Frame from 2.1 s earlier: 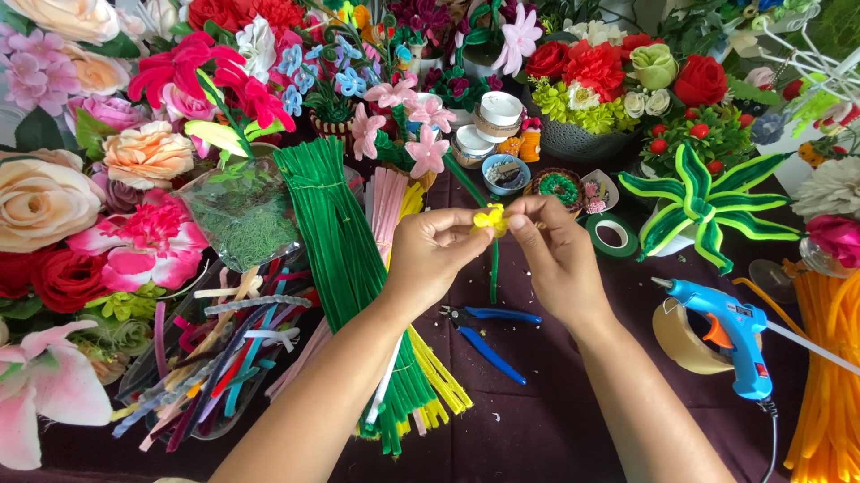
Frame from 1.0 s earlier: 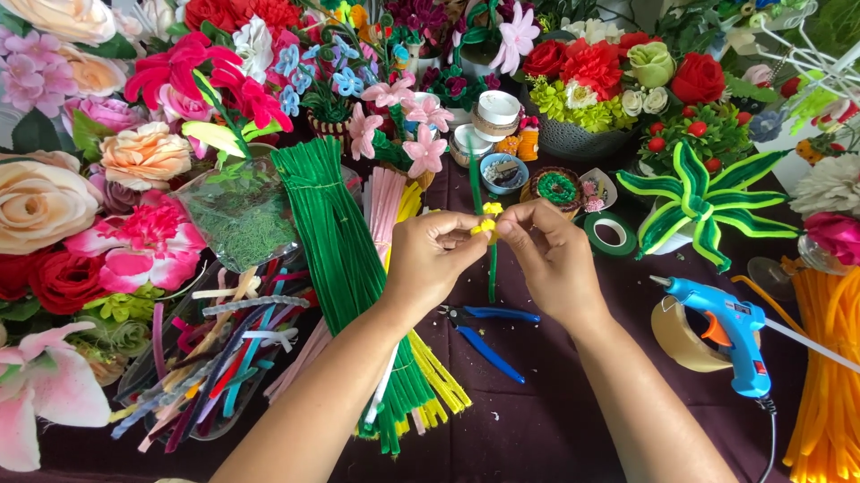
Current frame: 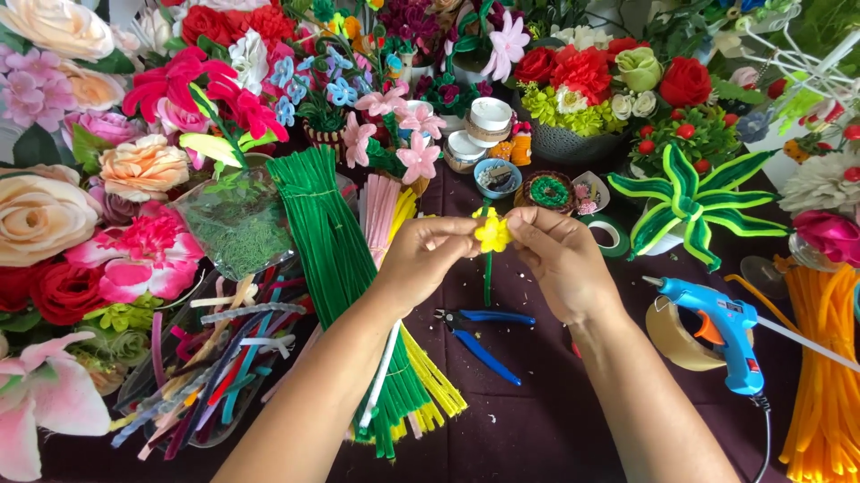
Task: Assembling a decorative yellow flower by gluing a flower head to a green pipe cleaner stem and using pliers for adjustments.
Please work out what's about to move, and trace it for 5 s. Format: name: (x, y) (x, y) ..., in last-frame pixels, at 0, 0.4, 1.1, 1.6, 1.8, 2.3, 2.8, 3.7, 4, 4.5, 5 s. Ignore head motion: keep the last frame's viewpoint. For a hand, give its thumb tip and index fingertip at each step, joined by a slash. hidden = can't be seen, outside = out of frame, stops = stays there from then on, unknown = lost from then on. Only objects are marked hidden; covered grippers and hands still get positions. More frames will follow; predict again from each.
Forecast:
yellow pipe cleaner flower with green stem: (492, 233) (498, 232) (492, 218) (495, 217) (492, 217) (500, 220) (497, 232) (432, 197) (360, 174) (356, 169) (456, 232)
white pipe cleaner: (383, 365) (383, 365) (383, 365) (383, 365) (383, 365) (383, 365) (383, 365) (383, 365) (383, 365) (366, 335) (551, 238)
left hand: (475, 241)/(486, 226) (487, 244)/(490, 236) (485, 231)/(484, 235) (485, 227)/(480, 222) (478, 225)/(478, 224) (493, 234)/(489, 228) (494, 236)/(485, 233) (454, 202)/(453, 196) (398, 173)/(400, 160) (384, 169)/(401, 187) (472, 232)/(460, 268)
right hand: (501, 222)/(499, 227) (505, 216)/(491, 222) (502, 224)/(502, 232) (521, 220)/(513, 213) (499, 240)/(512, 217) (505, 231)/(504, 236) (488, 239)/(489, 242) (482, 238)/(481, 239) (504, 245)/(509, 235) (403, 312)/(398, 310) (569, 218)/(552, 216)

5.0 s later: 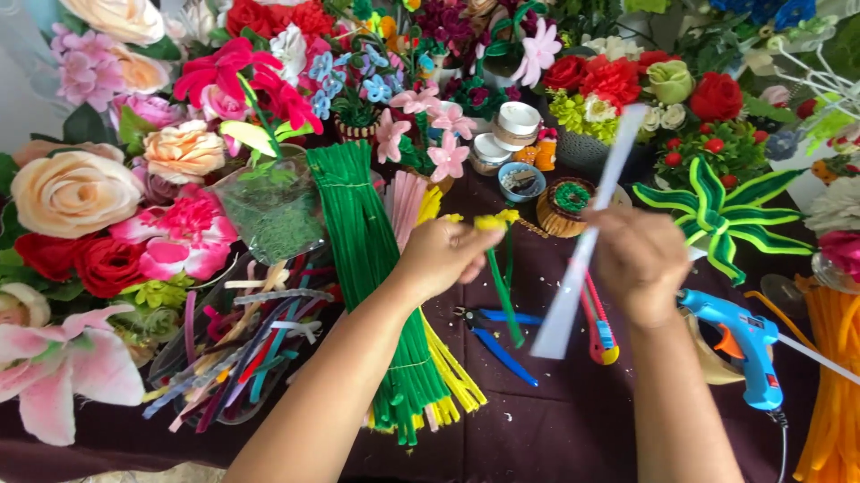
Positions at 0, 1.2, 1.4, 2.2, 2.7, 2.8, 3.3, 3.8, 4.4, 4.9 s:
yellow pipe cleaner flower with green stem: (489, 227) (566, 251) stops
white pipe cleaner: (589, 235) (477, 316) (481, 318) (477, 315) (478, 316) (477, 317) (470, 316) stops
left hand: (501, 229)/(486, 264) (516, 254)/(520, 244) (518, 255)/(522, 243) (508, 247)/(515, 241) stops
right hand: (598, 220)/(581, 218) (560, 217)/(554, 214) (555, 219)/(549, 218) (557, 218)/(557, 215) (549, 225)/(548, 230) (546, 221)/(537, 225) (548, 223)/(543, 215) (536, 227)/(530, 224) (545, 221)/(531, 229) (535, 230)/(536, 227)

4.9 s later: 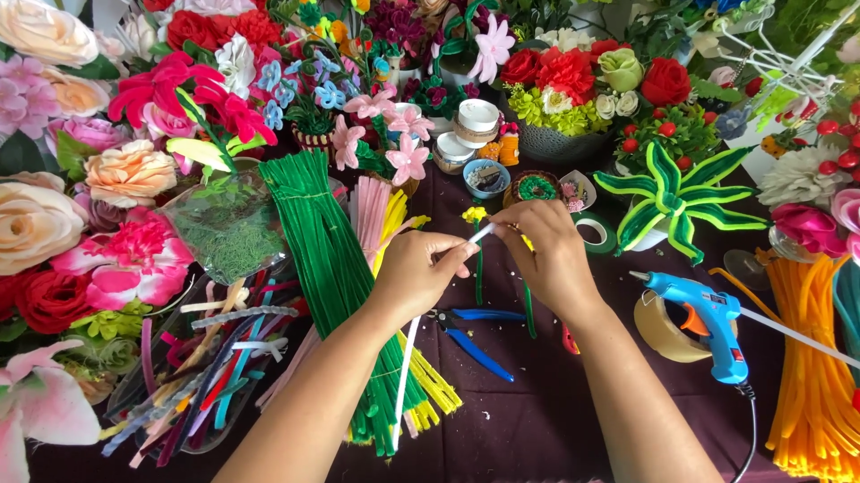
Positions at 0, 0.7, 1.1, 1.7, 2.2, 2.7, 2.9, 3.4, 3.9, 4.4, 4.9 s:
white pipe cleaner: (415, 323) (416, 324) (417, 322) (410, 327) (406, 332) (411, 319) (417, 320) (414, 302) (414, 302) (409, 321) (411, 320)
blue-handled cutting pliers: (472, 331) (472, 331) (472, 331) (472, 331) (472, 331) (472, 331) (472, 331) (465, 338) (490, 262) (481, 250) (479, 250)
small white pipe cleaner coil: hidden hidden hidden hidden hidden hidden hidden (451, 191) (452, 193) (470, 212) (471, 213)
left hand: (467, 249)/(475, 244) (468, 247)/(476, 242) (473, 244)/(480, 246) (473, 245)/(481, 234) (469, 242)/(476, 234) (466, 240)/(470, 232) (469, 244)/(475, 235) (446, 209)/(447, 199) (444, 214)/(445, 202) (458, 226)/(463, 217) (459, 227)/(464, 217)
right hand: (494, 227)/(495, 223) (498, 220)/(494, 214) (501, 222)/(487, 228) (481, 232)/(481, 235) (487, 234)/(489, 234) (488, 225)/(487, 213) (485, 228)/(482, 233) (470, 365)/(472, 314) (468, 259)/(470, 232) (474, 256)/(471, 238) (469, 256)/(471, 246)

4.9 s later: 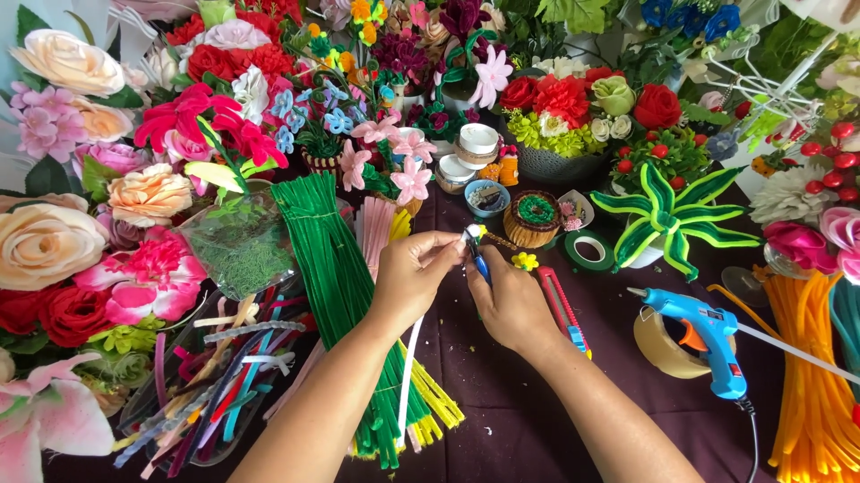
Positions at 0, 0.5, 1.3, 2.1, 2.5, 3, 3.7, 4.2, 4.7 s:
yellow pipe cleaner flower with green stem: (525, 262) (525, 262) (525, 262) (525, 262) (525, 262) (525, 262) (525, 262) (459, 235) (392, 196)
white pipe cleaner: (415, 334) (416, 335) (411, 346) (412, 359) stops
blue-handled cutting pliers: (481, 266) (480, 267) (437, 338) (452, 341) stops
small white pipe cleaner coil: (473, 231) (473, 232) (451, 254) (462, 251) (468, 250) (468, 252) (490, 297) stops
left hand: (461, 244)/(466, 234) (462, 248)/(470, 236) (440, 225)/(443, 207) (445, 230)/(448, 216) (469, 255)/(474, 250) (467, 256)/(477, 252) (462, 260)/(471, 255) (481, 252)/(483, 243) (414, 205)/(415, 195)
right hand: (471, 272)/(473, 262) (469, 269)/(479, 259) (426, 346)/(453, 325) (463, 255)/(465, 254) (476, 250)/(473, 243) (470, 251)/(468, 246) (518, 289)/(531, 297) (477, 271)/(472, 272) (453, 281)/(451, 271)

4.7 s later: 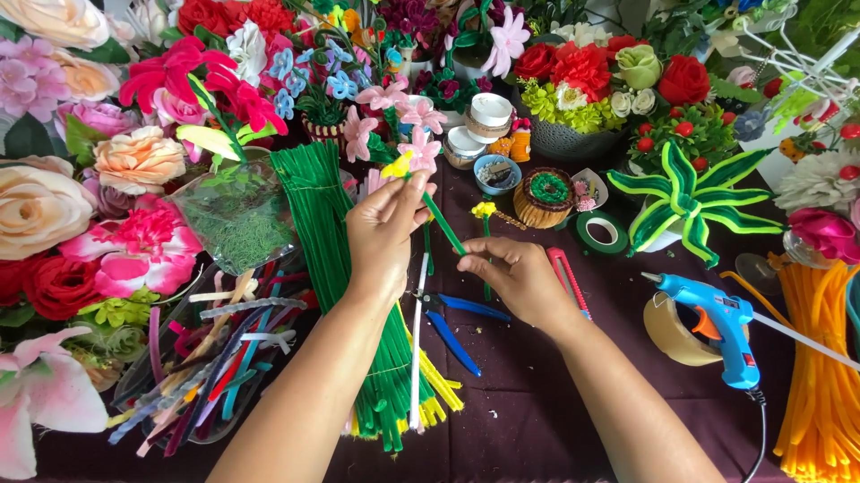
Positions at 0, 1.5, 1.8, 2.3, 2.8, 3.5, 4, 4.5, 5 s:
yellow pipe cleaner flower with green stem: (400, 169) (477, 226) (479, 222) (481, 225) (484, 224) (471, 209) stops
blue hot glue gun: (719, 313) (719, 313) (719, 313) (716, 316) (730, 321) (597, 217) (580, 245) (560, 253) (561, 253)
left hand: (424, 180)/(424, 169) (465, 226)/(469, 235) (468, 222)/(465, 235) (470, 225)/(468, 223) (475, 230)/(472, 225) (458, 216)/(460, 208) (456, 222)/(459, 208) stops
right hand: (462, 263)/(459, 251) (443, 255)/(448, 278) (561, 282)/(562, 261) (719, 341)/(740, 382) (746, 351)/(736, 387) (583, 261)/(588, 240) (571, 269)/(566, 233) (551, 276)/(563, 231) (554, 275)/(566, 229)

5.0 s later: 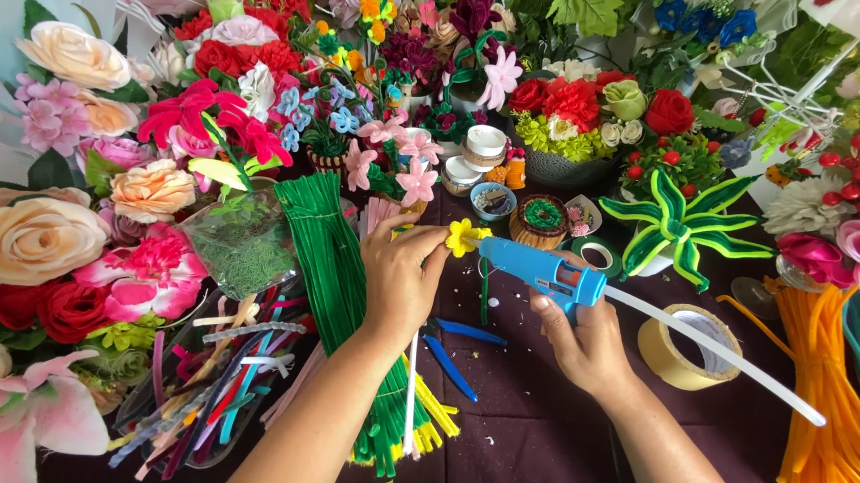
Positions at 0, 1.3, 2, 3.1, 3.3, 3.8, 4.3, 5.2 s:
small white pipe cleaner coil: (493, 302) (493, 302) (493, 302) (493, 302) (493, 302) (493, 302) (494, 299) (485, 244)
blue hot glue gun: (551, 276) (551, 276) (551, 276) (746, 324) (724, 348) (696, 331) (698, 339) (698, 339)
right hand: (543, 297)/(554, 253) (540, 298)/(551, 272) (541, 296)/(547, 284) (756, 335)/(725, 354) (718, 350)/(728, 392) (694, 329)/(742, 330) (496, 303)/(500, 292) (490, 240)/(490, 239)

